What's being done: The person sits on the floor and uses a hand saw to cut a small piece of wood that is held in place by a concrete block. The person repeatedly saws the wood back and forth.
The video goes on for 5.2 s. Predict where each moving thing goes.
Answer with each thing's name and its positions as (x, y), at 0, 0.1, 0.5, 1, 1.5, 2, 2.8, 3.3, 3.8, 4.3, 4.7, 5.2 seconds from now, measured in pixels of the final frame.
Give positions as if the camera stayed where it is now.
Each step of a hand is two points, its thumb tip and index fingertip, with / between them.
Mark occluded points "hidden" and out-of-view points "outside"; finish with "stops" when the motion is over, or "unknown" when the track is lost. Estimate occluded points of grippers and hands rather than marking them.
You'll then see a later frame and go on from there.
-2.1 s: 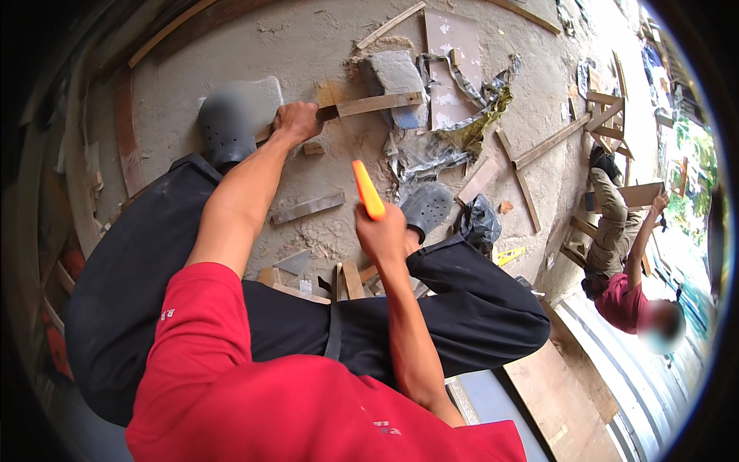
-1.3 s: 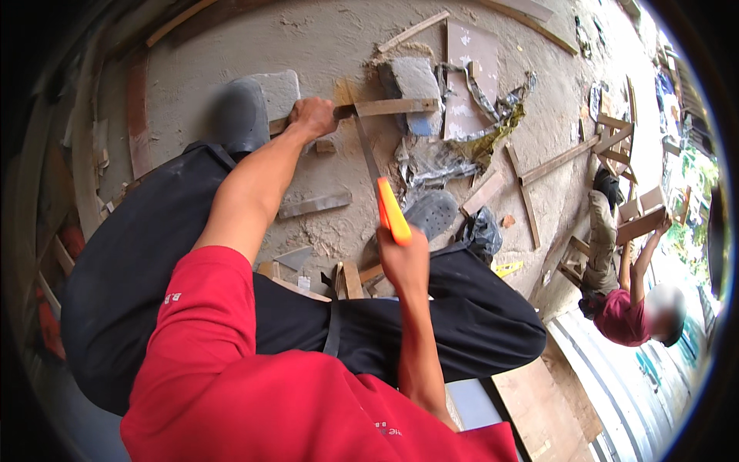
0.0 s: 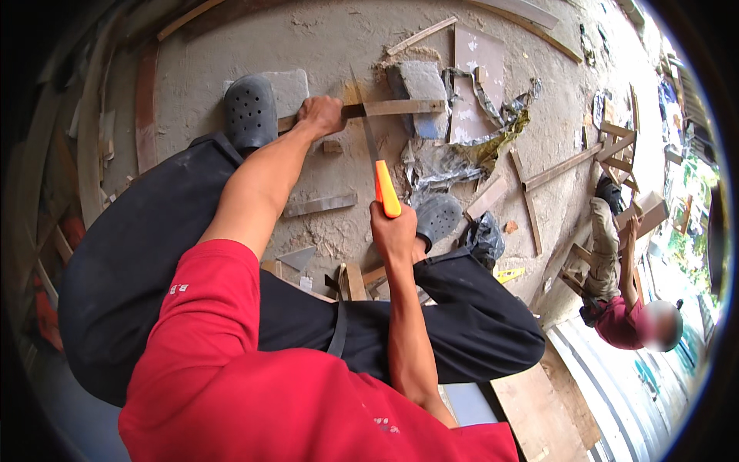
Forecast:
hand saw with orange-yellow handle: (378, 159) (381, 166) (405, 196) (396, 172) (404, 184) (407, 199) (381, 144) (399, 191) (377, 151) (388, 219) (385, 201) (380, 159)
narrow wooden strip: (364, 110) (361, 105) (371, 110) (371, 111) (375, 122) (371, 109) (365, 102) (362, 104) (359, 104) (357, 116) (354, 106) (361, 108)
left hand: (338, 118)/(331, 113) (333, 116)/(327, 112) (345, 120)/(338, 114) (343, 119)/(341, 114) (347, 130)/(343, 124) (344, 119)/(340, 112) (338, 110)/(335, 105) (338, 113)/(333, 108) (330, 116)/(330, 112) (331, 123)/(330, 118) (332, 114)/(325, 109) (336, 116)/(331, 112)
right hand: (375, 207)/(379, 216) (383, 218)/(388, 226) (407, 246)/(409, 253) (397, 215)/(400, 225) (405, 233)/(407, 242) (404, 246)/(406, 252) (383, 191)/(389, 201) (401, 242)/(402, 245) (378, 202)/(382, 213) (387, 269)/(391, 271) (384, 254)/(388, 258) (380, 210)/(388, 218)

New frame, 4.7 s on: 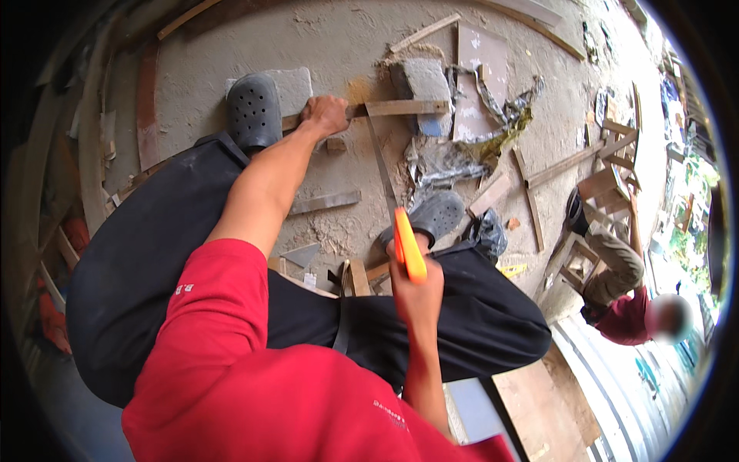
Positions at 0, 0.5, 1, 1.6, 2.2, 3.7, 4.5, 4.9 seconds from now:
hand saw with orange-yellow handle: (396, 206) (391, 165) (411, 201) (425, 226) (417, 201) (393, 155) (404, 190) (400, 203)
narrow wooden strip: (365, 110) (372, 112) (377, 110) (386, 114) (383, 115) (372, 109) (368, 111) (367, 113)
left hand: (343, 118)/(336, 113) (347, 120)/(342, 115) (354, 118)/(350, 113) (365, 120)/(357, 113) (356, 118)/(353, 113) (352, 115)/(344, 109) (344, 120)/(342, 114) (340, 123)/(339, 118)
right hand: (394, 257)/(398, 260) (391, 215)/(398, 222) (407, 249)/(410, 252) (418, 274)/(423, 271) (416, 249)/(420, 250) (395, 202)/(398, 212) (407, 243)/(411, 243) (396, 249)/(400, 252)

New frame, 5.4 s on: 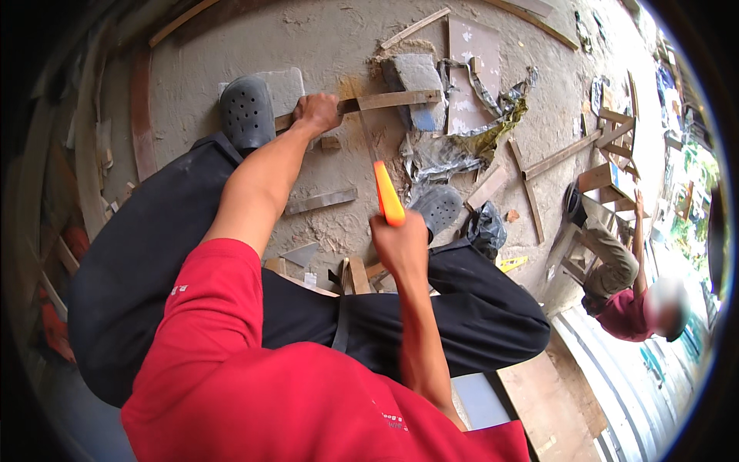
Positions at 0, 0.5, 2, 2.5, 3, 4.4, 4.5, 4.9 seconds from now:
hand saw with orange-yellow handle: (376, 161) (393, 173) (430, 224) (460, 293) (499, 292) (415, 257) (407, 245) (392, 235)
narrow wooden strip: (358, 104) (366, 106) (389, 116) (390, 127) (394, 138) (369, 134) (363, 131) (355, 127)
left hand: (332, 113)/(329, 107) (343, 111)/(337, 108) (370, 124)/(360, 117) (363, 139)/(355, 129) (393, 136)/(381, 130) (363, 158)/(344, 133) (360, 155)/(340, 132) (350, 145)/(329, 130)
right hand: (376, 216)/(384, 223) (390, 217)/(396, 224) (428, 266)/(431, 259) (453, 345)/(457, 341) (482, 331)/(477, 335) (412, 304)/(415, 304) (405, 294)/(408, 296) (391, 286)/(395, 286)

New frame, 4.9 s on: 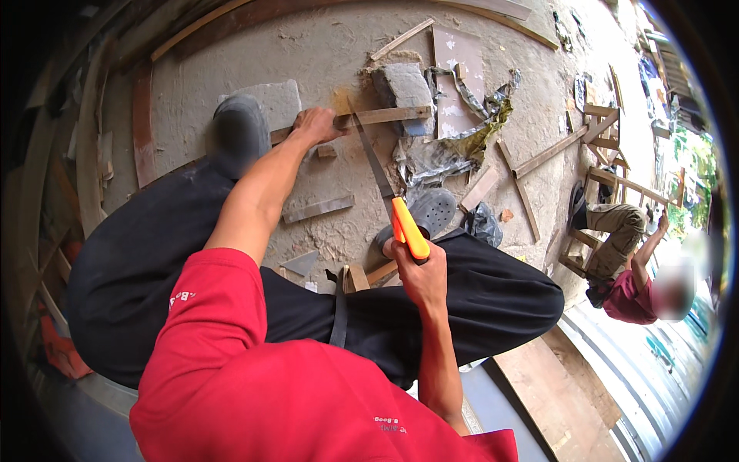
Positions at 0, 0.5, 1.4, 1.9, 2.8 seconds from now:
hand saw with orange-yellow handle: (393, 198) (388, 197) (391, 190) (387, 156) (392, 145)
narrow wooden strip: (351, 119) (348, 116) (351, 121) (357, 113) (362, 107)
left hand: (347, 135)/(327, 124) (328, 126)/(325, 120) (332, 129)/(328, 124) (333, 119)/(333, 116) (340, 116)/(339, 113)
right hand: (395, 245)/(399, 249) (391, 241)/(395, 247) (395, 232)/(399, 242) (394, 197)/(398, 212) (394, 192)/(398, 199)

